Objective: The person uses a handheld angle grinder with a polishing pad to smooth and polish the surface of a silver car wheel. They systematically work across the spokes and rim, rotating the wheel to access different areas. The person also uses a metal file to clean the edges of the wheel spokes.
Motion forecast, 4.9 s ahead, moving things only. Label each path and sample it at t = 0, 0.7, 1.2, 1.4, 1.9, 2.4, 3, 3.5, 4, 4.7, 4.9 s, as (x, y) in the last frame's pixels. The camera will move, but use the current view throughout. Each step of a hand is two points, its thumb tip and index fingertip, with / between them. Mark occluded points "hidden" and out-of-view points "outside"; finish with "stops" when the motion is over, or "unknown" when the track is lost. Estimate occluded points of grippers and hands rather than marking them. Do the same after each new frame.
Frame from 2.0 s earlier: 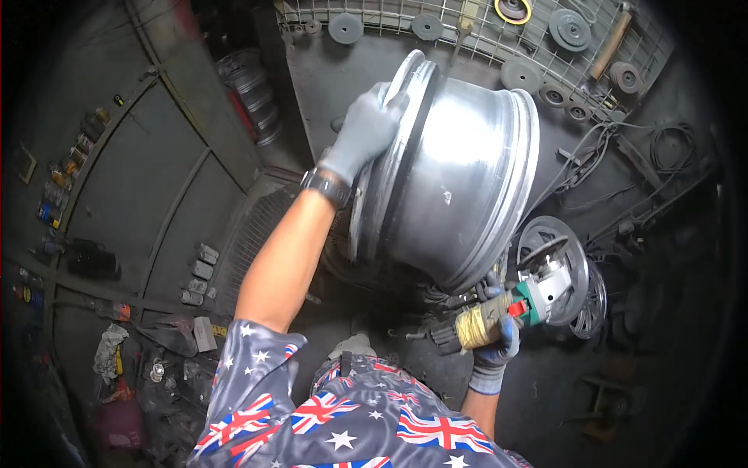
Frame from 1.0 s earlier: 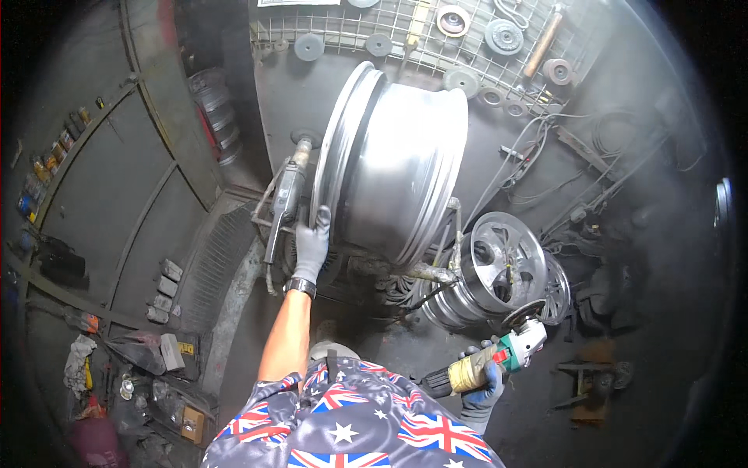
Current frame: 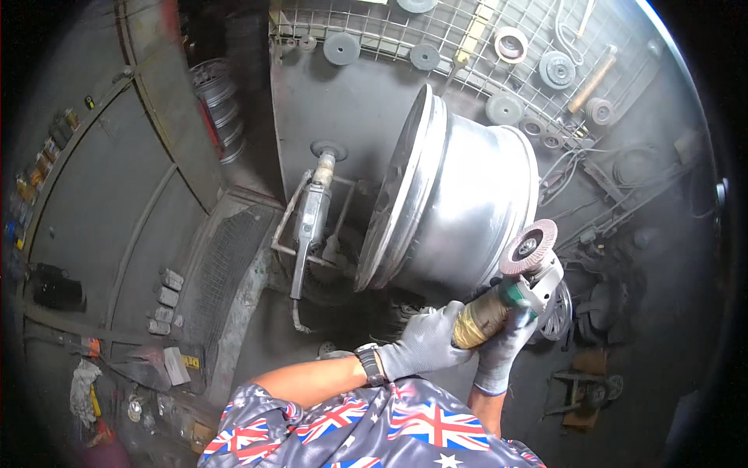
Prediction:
angle grinder with green collar and yellow-taped body: (503, 302) (527, 259) (472, 254) (475, 248) (494, 214) (494, 231) (503, 187) (497, 157) (485, 214) (484, 139) (481, 177)
left hand: (471, 345)/(461, 313) (475, 349)/(468, 322) (485, 283)/(499, 264) (491, 264)/(497, 240) (511, 227)/(515, 206) (515, 243)/(513, 217) (519, 209)/(526, 191) (508, 169)/(523, 168) (484, 234)/(507, 217) (484, 191)/(505, 174) (480, 211)/(500, 191)
right hand: (523, 304)/(519, 280) (526, 274)/(529, 246) (479, 292)/(485, 213) (487, 284)/(481, 201) (510, 247)/(497, 176) (509, 260)/(493, 183) (513, 219)/(506, 157) (504, 190)/(499, 130) (495, 251)/(486, 178) (484, 157)/(466, 116) (484, 204)/(466, 139)

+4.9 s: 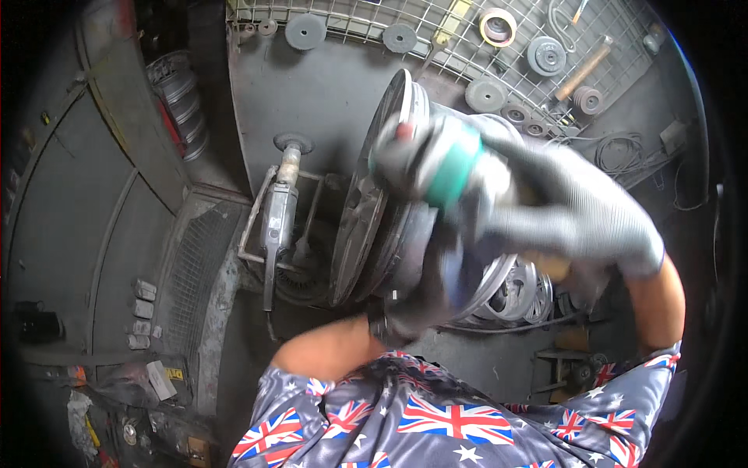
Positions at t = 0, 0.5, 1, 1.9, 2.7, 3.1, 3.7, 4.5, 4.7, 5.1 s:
angle grinder with green collar and yellow-taped body: (482, 187) (486, 161) (475, 231) (488, 150) (598, 264) (616, 298) (608, 305) (599, 304) stops
silver alloy car wheel: (430, 199) (430, 199) (430, 199) (430, 199) (431, 200) (440, 207) (434, 201) (444, 206) stops
left hand: (477, 226)/(496, 197) (453, 198)/(502, 174) (449, 243)/(486, 229) (450, 175)/(475, 161) (349, 297)/(339, 284) (395, 210)/(373, 239) (343, 299)/(342, 286) (343, 299)/(338, 275) (330, 305)/(333, 295) (370, 244)/(359, 276)
right hand: (492, 230)/(466, 143) (489, 208)/(472, 124) (492, 271)/(472, 172) (489, 177)/(476, 117) (626, 277)/(588, 243) (635, 313)/(603, 277) (628, 324)/(608, 284) (619, 319)/(595, 283) (619, 318)/(594, 283) (619, 319)/(599, 279)

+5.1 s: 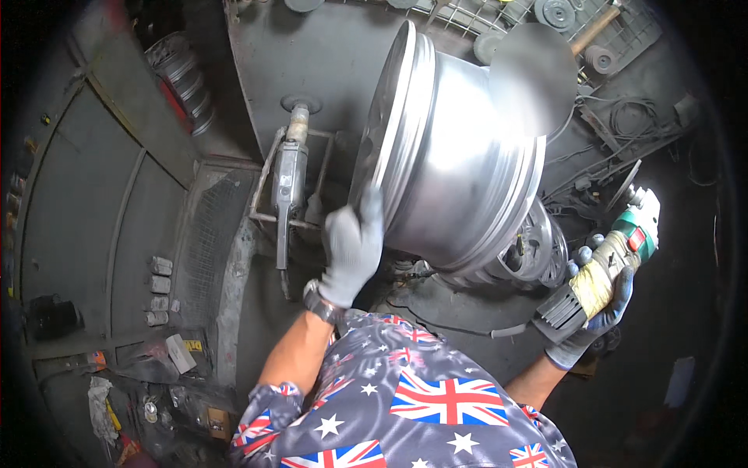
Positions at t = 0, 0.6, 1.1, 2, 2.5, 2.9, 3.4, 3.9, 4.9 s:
angle grinder with green collar and yellow-taped body: (612, 257) (606, 261) (612, 266) (599, 261) (609, 221) (552, 166) (536, 91) (535, 81) (545, 101)
silver alloy car wheel: (449, 152) (445, 153) (453, 152) (451, 145) (452, 131) stops
left hand: (377, 191)/(369, 225) (345, 259)/(345, 245) (378, 175)/(372, 209) (368, 235)/(364, 233) (460, 270)/(463, 239) (548, 203)/(550, 181) (538, 102)/(550, 90) (552, 106)/(556, 96) (563, 131)/(558, 109)
right hand: (632, 277)/(610, 233) (628, 279)/(601, 243) (630, 281)/(606, 241) (620, 277)/(600, 243) (620, 238)/(600, 205) (559, 211)/(557, 119) (553, 118)/(524, 52) (558, 119)/(522, 44) (561, 132)/(528, 51)

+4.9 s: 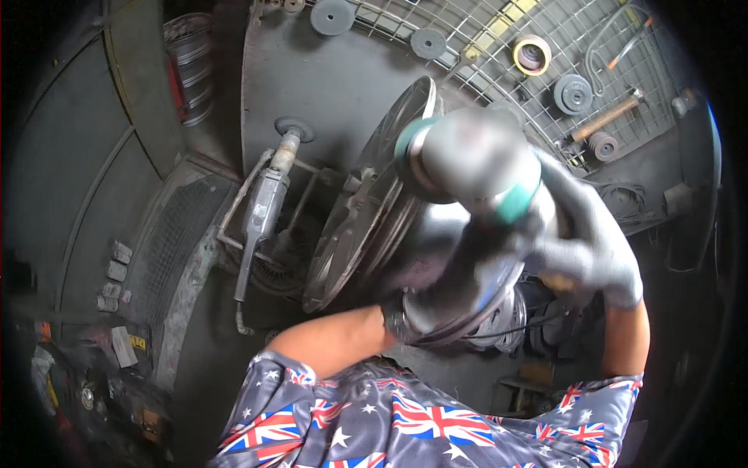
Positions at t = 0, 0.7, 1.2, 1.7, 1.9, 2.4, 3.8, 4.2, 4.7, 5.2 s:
angle grinder with green collar and yellow-taped body: (519, 208) (513, 230) (524, 179) (528, 175) (498, 271) (513, 189) (479, 283) (490, 262) (514, 179) (578, 272)
left hand: (529, 241)/(532, 213) (519, 270)/(527, 241) (531, 206)/(539, 187) (529, 193)/(544, 177) (515, 301)/(520, 260) (501, 168)/(545, 153) (480, 313)/(493, 266) (474, 294)/(493, 261) (502, 168)/(522, 167) (319, 310)/(298, 290)
right hand: (523, 249)/(517, 153) (523, 281)/(513, 175) (530, 222)/(517, 131) (538, 218)/(513, 132) (516, 317)/(497, 203) (529, 241)/(496, 138) (496, 324)/(488, 219) (496, 305)/(497, 207) (515, 193)/(513, 135) (610, 276)/(573, 246)

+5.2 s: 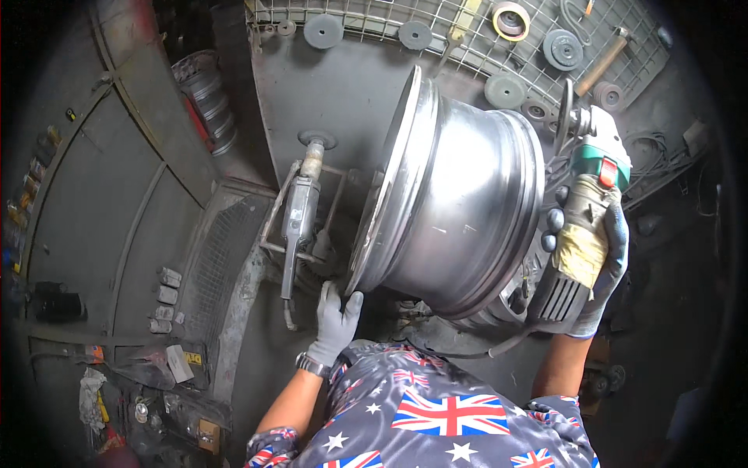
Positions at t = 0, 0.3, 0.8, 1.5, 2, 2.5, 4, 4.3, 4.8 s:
angle grinder with green collar and yellow-taped body: (587, 211) (586, 247) (589, 264) (454, 283) (496, 217) (501, 189) (502, 147) (500, 175) (508, 166)
left hand: (358, 292)/(337, 277) (369, 279)/(361, 270) (386, 252)/(370, 266) (465, 313)/(480, 282) (515, 236)/(525, 216) (517, 227)/(526, 198) (505, 164)/(522, 153) (499, 202)/(521, 184) (507, 174)/(529, 162)
right hand: (620, 208)/(576, 186) (616, 247)/(571, 226) (618, 268)/(580, 240) (452, 319)/(467, 227) (504, 255)/(502, 165) (503, 236)/(497, 142) (500, 179)/(485, 106) (504, 218)/(484, 130) (515, 195)/(483, 115)

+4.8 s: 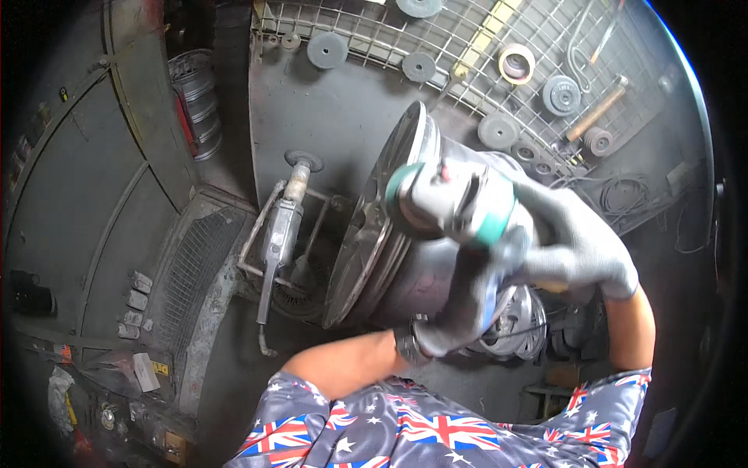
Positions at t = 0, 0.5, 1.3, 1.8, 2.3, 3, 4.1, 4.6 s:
angle grinder with green collar and yellow-taped body: (505, 222) (495, 235) (469, 306) (499, 214) (502, 171) (498, 178) (570, 331) (523, 294)
silver alloy car wheel: (428, 227) (428, 227) (428, 227) (428, 227) (428, 227) (428, 227) (435, 240) (431, 252)
left hand: (502, 229)/(522, 216) (497, 263)/(510, 249) (476, 308)/(492, 294) (487, 243)/(504, 224) (481, 179)/(513, 176) (482, 176)/(504, 173) (364, 293)/(341, 296) (413, 370)/(412, 327)
right hand: (513, 257)/(487, 170) (498, 285)/(478, 191) (478, 334)/(474, 246) (501, 250)/(487, 173) (504, 203)/(486, 137) (488, 175)/(477, 137) (597, 336)/(565, 309) (517, 307)/(524, 261)

